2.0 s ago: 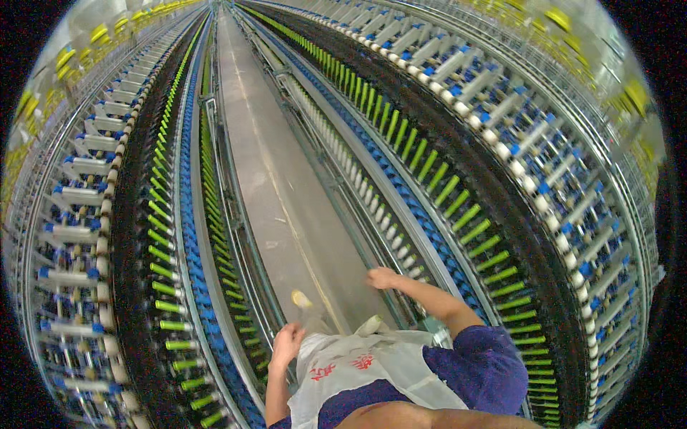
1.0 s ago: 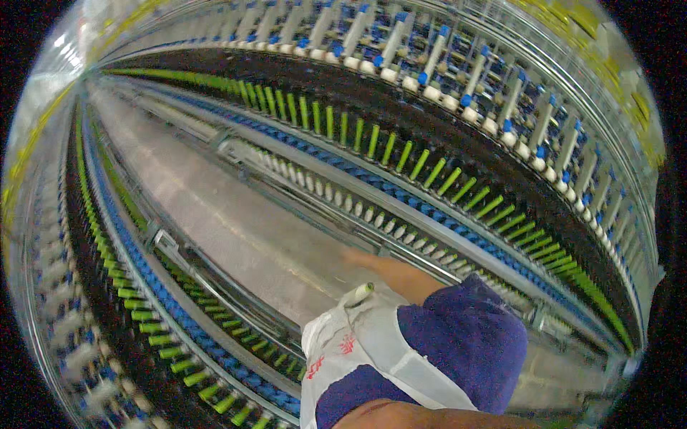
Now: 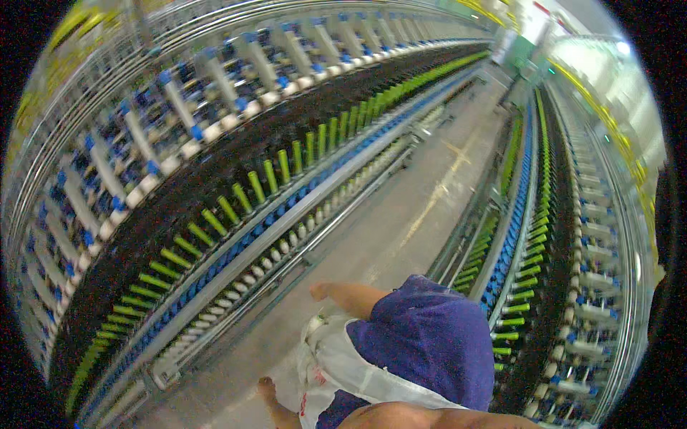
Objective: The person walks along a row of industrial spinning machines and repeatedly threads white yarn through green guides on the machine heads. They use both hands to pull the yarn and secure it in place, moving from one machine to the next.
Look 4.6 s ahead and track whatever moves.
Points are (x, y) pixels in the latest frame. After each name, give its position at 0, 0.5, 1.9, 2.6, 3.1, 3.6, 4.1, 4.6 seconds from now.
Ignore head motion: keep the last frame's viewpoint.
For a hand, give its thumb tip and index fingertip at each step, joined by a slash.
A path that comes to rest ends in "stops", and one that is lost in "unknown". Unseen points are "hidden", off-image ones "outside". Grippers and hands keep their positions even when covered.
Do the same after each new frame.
left hand: (274, 383)/(278, 388) outside outside unknown
right hand: (318, 299)/(321, 299) (293, 341)/(296, 339) outside unknown

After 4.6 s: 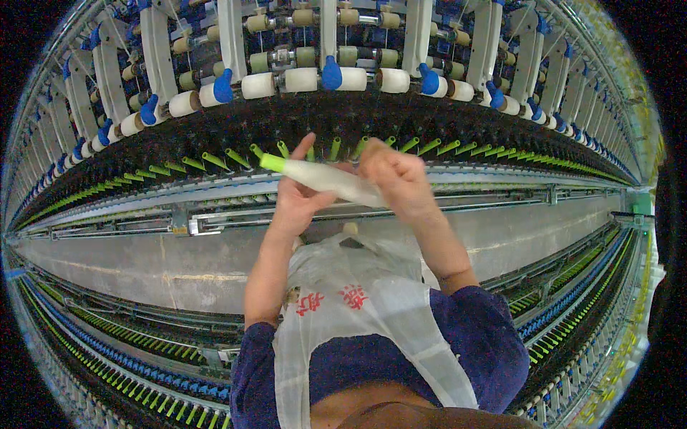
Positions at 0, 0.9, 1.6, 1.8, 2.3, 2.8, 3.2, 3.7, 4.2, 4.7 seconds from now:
full white yarn bobbin on green tube: (327, 180) (309, 166) (443, 270) (412, 275) stops
left hand: (339, 197)/(310, 139) (321, 178)/(301, 147) (447, 306)/(464, 283) (386, 258)/(398, 246) (296, 240)/(303, 246) (313, 194)/(320, 195) (321, 178)/(329, 176) (333, 167)/(338, 164) (334, 175)/(328, 161) (335, 180)/(331, 170)
right hand: (372, 166)/(367, 176) (351, 196)/(354, 190) (398, 80)/(408, 79) (347, 157)/(351, 160) (340, 194)/(336, 177) (335, 189)/(335, 173) (347, 179)/(348, 178) (357, 180)/(361, 183) (409, 185)/(414, 187) (345, 188)/(348, 181)

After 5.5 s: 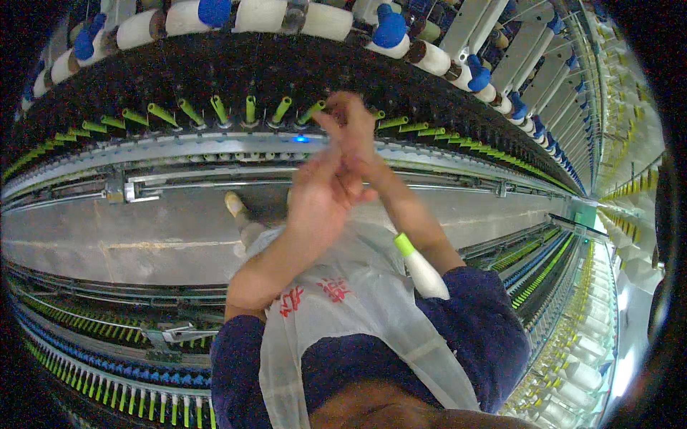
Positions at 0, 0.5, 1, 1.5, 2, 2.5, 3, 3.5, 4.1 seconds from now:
left hand: (332, 148)/(352, 151) (247, 118)/(264, 118) (157, 216)/(165, 213) (82, 267)/(85, 264) (50, 321)/(48, 318) unknown
right hand: (319, 120)/(330, 117) (443, 12)/(451, 13) (453, 0)/(462, 6) (32, 186)/(24, 185) (44, 290)/(44, 290) unknown

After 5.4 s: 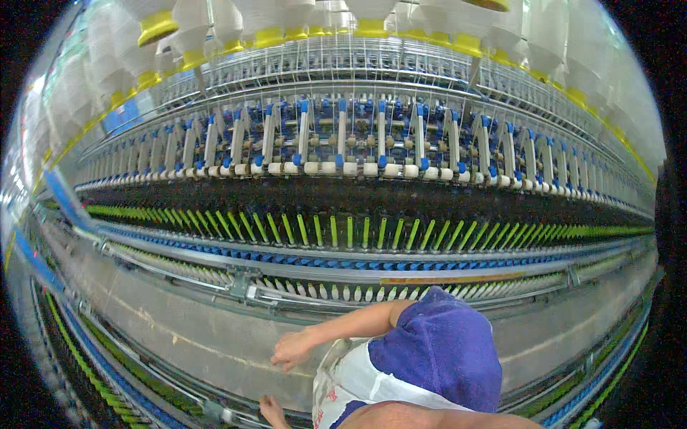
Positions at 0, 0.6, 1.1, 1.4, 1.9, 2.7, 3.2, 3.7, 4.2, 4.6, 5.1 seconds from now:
left hand: (272, 396)/(269, 398) (184, 362)/(185, 365) (119, 322)/(121, 324) (93, 306)/(94, 309) unknown
right hand: (289, 373)/(283, 363) (145, 312)/(143, 311) (103, 284)/(103, 284) (95, 276)/(97, 277) (71, 293)/(71, 297) (57, 323)/(57, 326) (92, 306)/(93, 307) (42, 322)/(39, 326) (40, 321)/(39, 323) (70, 332)/(71, 330) (73, 320)/(75, 321)

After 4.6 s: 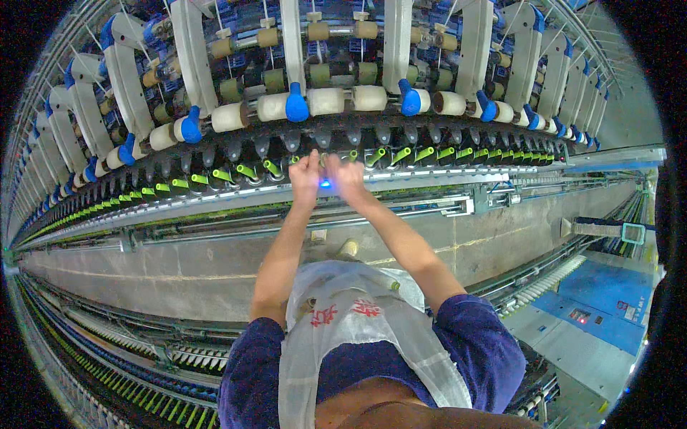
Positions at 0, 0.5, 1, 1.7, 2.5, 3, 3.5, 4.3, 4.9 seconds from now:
green tube partly wound with white yarn: (324, 162) (324, 162) (324, 162) (324, 162) (324, 162) (326, 162) (300, 176) (281, 208) (303, 225)
left hand: (317, 152)/(321, 170) (329, 153)/(327, 154) (335, 215)/(330, 209) (332, 223)/(330, 220) (327, 220)/(322, 220) (328, 168)/(313, 155) (263, 155)/(272, 137) (295, 208)/(289, 183) (307, 201)/(318, 191)
right hand: (326, 168)/(336, 173) (347, 202)/(349, 200) (318, 144)/(333, 156) (328, 163)/(334, 168) (319, 205)/(314, 200) (311, 199)/(311, 191) (349, 198)/(345, 189) (340, 224)/(342, 191) (337, 184)/(342, 182)

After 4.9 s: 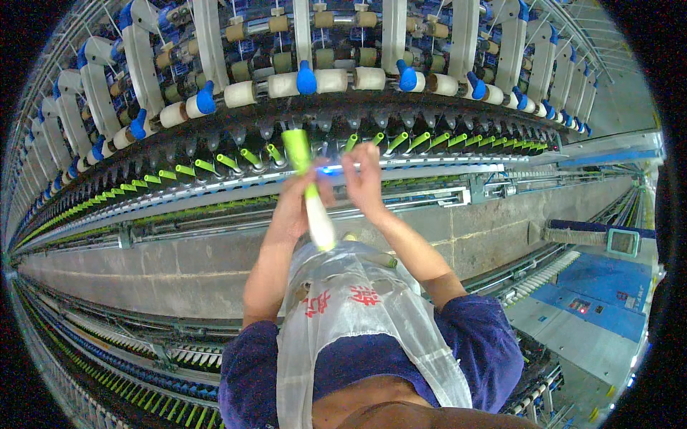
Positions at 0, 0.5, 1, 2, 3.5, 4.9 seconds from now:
green tube partly wound with white yarn: (310, 193) (203, 236) (214, 223) (330, 154) hidden hidden
left hand: (312, 175)/(322, 168) (207, 232)/(206, 225) (209, 215)/(212, 211) (335, 171)/(331, 162) (339, 117)/(339, 112) (330, 135)/(324, 122)
right hand: (340, 162)/(345, 160) (348, 185)/(345, 178) (329, 174)/(328, 162) (336, 108)/(322, 126) unknown

